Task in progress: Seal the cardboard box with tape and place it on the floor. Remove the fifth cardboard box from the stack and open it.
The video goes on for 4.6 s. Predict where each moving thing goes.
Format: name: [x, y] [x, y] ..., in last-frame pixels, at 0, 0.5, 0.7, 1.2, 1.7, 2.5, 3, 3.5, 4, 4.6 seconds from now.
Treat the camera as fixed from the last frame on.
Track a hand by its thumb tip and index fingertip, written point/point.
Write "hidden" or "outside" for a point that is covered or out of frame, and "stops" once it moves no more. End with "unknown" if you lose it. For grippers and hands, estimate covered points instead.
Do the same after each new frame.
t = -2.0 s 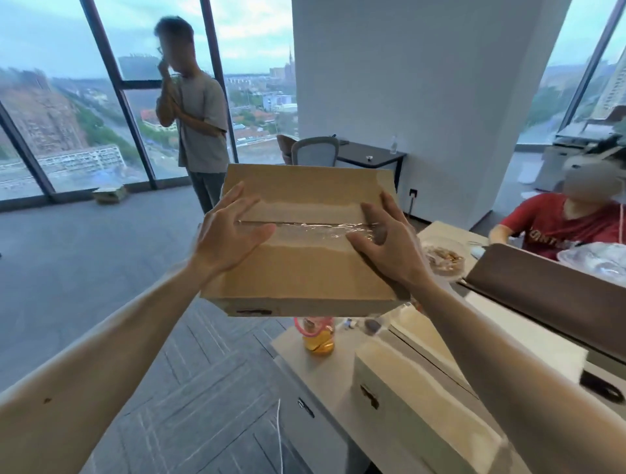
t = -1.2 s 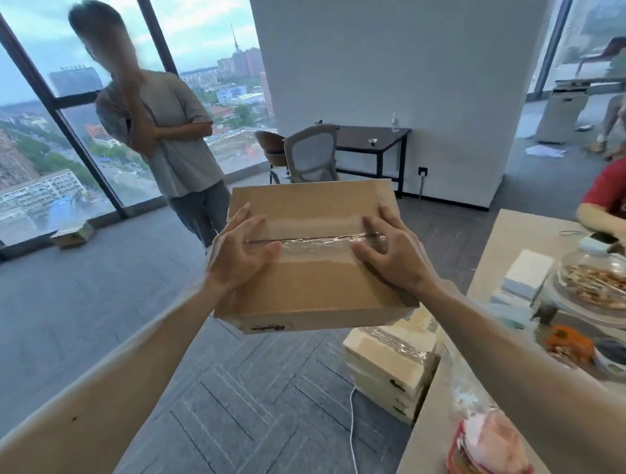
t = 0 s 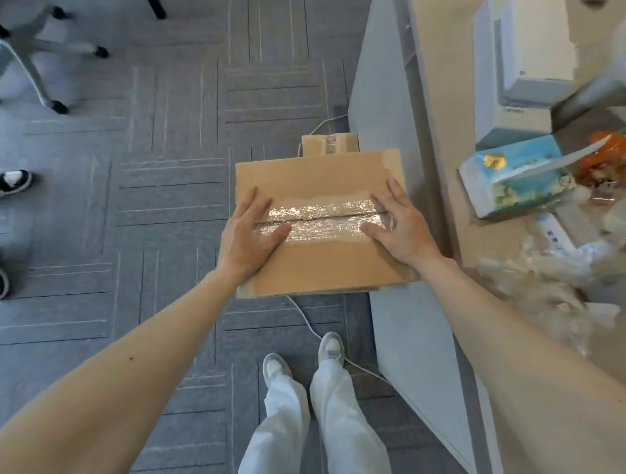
cardboard box with clear tape: [323, 223] [326, 221] [327, 225] [327, 228] [351, 245] stops
left hand: [290, 225]/[270, 197] [298, 221]/[283, 196] [297, 226]/[283, 201] [300, 228]/[284, 200] [327, 181]/[324, 164] unknown
right hand: [361, 225]/[369, 192] [358, 225]/[368, 196] [360, 230]/[370, 200] [361, 229]/[372, 203] [405, 210]/[403, 194] unknown

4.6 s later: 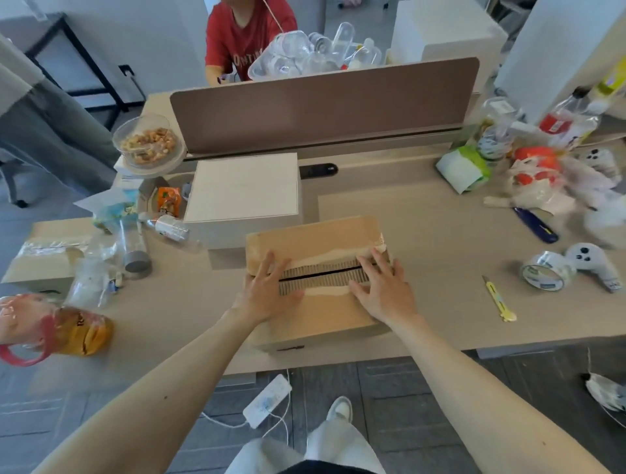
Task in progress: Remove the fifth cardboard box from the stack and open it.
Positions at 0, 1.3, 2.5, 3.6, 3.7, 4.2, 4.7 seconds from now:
cardboard box with torn flaps: [318, 281] [380, 253] [379, 263] [385, 252] [386, 254] [383, 251] [399, 241]
left hand: [302, 290]/[286, 258] [364, 232]/[358, 210] [362, 188]/[361, 174] [383, 207]/[378, 209] [387, 231]/[376, 235] [385, 242]/[368, 243] [349, 209]/[346, 209]
right hand: [350, 280]/[359, 257] [404, 246]/[403, 231] [422, 269]/[438, 248] [411, 248]/[410, 228] [404, 247]/[401, 232] [399, 251]/[406, 246] [467, 212]/[461, 201]

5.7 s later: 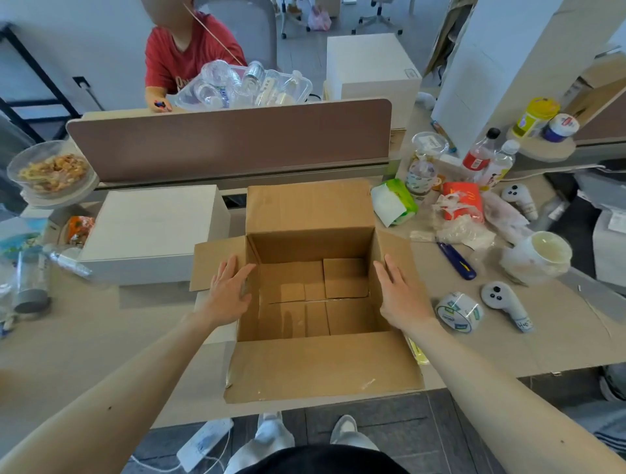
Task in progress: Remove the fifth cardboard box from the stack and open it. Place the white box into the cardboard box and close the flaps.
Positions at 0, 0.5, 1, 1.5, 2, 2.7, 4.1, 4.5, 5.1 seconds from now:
cardboard box with torn flaps: [315, 293] [328, 297] [331, 303] stops
flat white box: [156, 232] [156, 232] [156, 232] [156, 232] [155, 226] [142, 223] [297, 231] [343, 261] [302, 288]
left hand: [250, 291]/[253, 262] [265, 304]/[269, 277] [225, 273]/[221, 250] [125, 245]/[121, 228] [126, 229]/[125, 213] [113, 219]/[106, 204] [264, 228]/[228, 188] [316, 261]/[284, 227] [276, 291]/[250, 264]
right hand: [389, 299]/[378, 259] [400, 299]/[392, 259] [342, 262]/[338, 234] [198, 235]/[196, 212] [180, 231]/[191, 211] [157, 221]/[176, 201] [336, 226]/[357, 181] [380, 259]/[396, 219] [331, 285]/[343, 254]

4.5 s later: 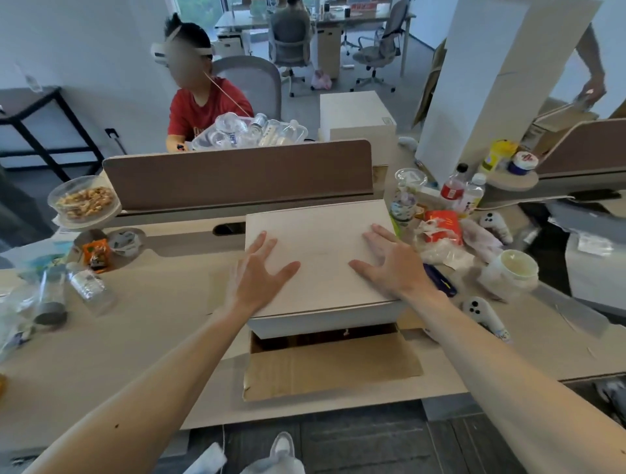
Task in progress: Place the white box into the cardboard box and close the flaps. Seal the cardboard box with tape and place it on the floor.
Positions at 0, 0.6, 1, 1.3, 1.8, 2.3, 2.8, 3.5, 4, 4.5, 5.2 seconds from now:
cardboard box with torn flaps: [328, 337] [328, 337] [328, 337] [328, 337] [288, 314] [286, 311] [282, 309] [287, 311] [283, 296] [282, 308] [290, 308]
flat white box: [323, 264] [290, 293] [283, 305] [284, 308] [284, 309] [284, 309] [284, 309] [284, 309] [284, 309] [284, 309] hidden
left hand: [298, 261]/[273, 236] [266, 293]/[246, 272] [261, 310]/[241, 287] [251, 308]/[236, 292] [216, 296]/[190, 291] [195, 292]/[173, 281] [226, 274]/[211, 243] [246, 295]/[244, 283] [229, 245]/[223, 247] [208, 236]/[235, 254] [258, 285]/[268, 273]
right hand: [351, 260]/[367, 229] [314, 288]/[327, 263] [308, 307]/[315, 287] [324, 303]/[323, 296] [363, 286]/[388, 278] [375, 278]/[386, 270] [308, 280]/[319, 261] [360, 335]/[341, 309] [333, 323]/[342, 301] [336, 312]/[357, 294] [352, 306]/[367, 291]

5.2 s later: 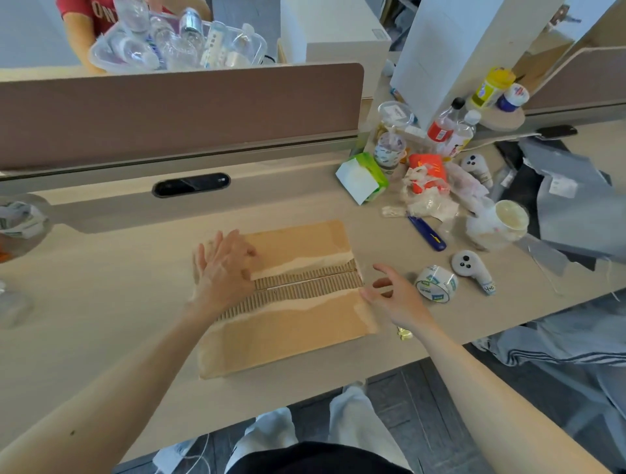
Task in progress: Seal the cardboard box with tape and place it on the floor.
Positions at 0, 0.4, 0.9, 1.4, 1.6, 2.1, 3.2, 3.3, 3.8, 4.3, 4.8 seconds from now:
roll of clear tape: [436, 284] [436, 284] [443, 286] [445, 284] [448, 275] [400, 263] [265, 287] [265, 286] [262, 287] [276, 281] [325, 272]
left hand: [240, 273]/[251, 255] [337, 269]/[324, 248] [337, 265]/[319, 244] [336, 265]/[317, 241] [336, 265]/[317, 242] [344, 244]/[333, 238] [167, 296]/[178, 312] [174, 298]/[185, 314] [186, 285]/[199, 287] [207, 276]/[193, 273] [251, 276]/[238, 255]
right hand: [361, 287]/[372, 265] [439, 263]/[440, 253] [422, 270]/[430, 276] [423, 270]/[434, 278] [425, 261]/[441, 261] [374, 250]/[361, 246] [228, 282]/[262, 278] [228, 281]/[262, 275] [227, 281]/[259, 271] [270, 279]/[300, 271] [308, 267]/[343, 255]

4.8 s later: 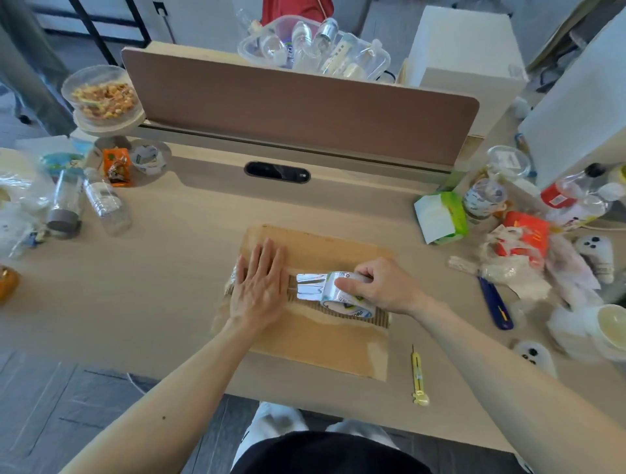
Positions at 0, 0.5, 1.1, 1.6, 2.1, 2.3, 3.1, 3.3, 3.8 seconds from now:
cardboard box with torn flaps: [305, 298] [308, 300] [312, 299] [319, 299] [323, 300] [325, 299] [335, 304] stops
roll of clear tape: [349, 295] [388, 305] [407, 307] [430, 318] [410, 329] stops
yellow utility knife: [418, 376] [418, 376] [418, 376] [418, 376] [418, 376] [418, 376] [421, 372] [433, 370] [421, 370]
left hand: [284, 270]/[282, 246] [286, 269]/[279, 243] [332, 279]/[323, 251] [359, 285]/[346, 255] [365, 289]/[347, 256] [365, 285]/[350, 256] [397, 291]/[389, 286] [412, 280]/[395, 284] [423, 325]/[408, 313]
right hand: [335, 283]/[374, 287] [373, 294]/[411, 299] [396, 299]/[432, 307] [407, 307]/[449, 315] [391, 311]/[420, 322] [403, 306]/[425, 326] [422, 364]/[419, 366] [431, 359]/[427, 370] [420, 355]/[417, 361]

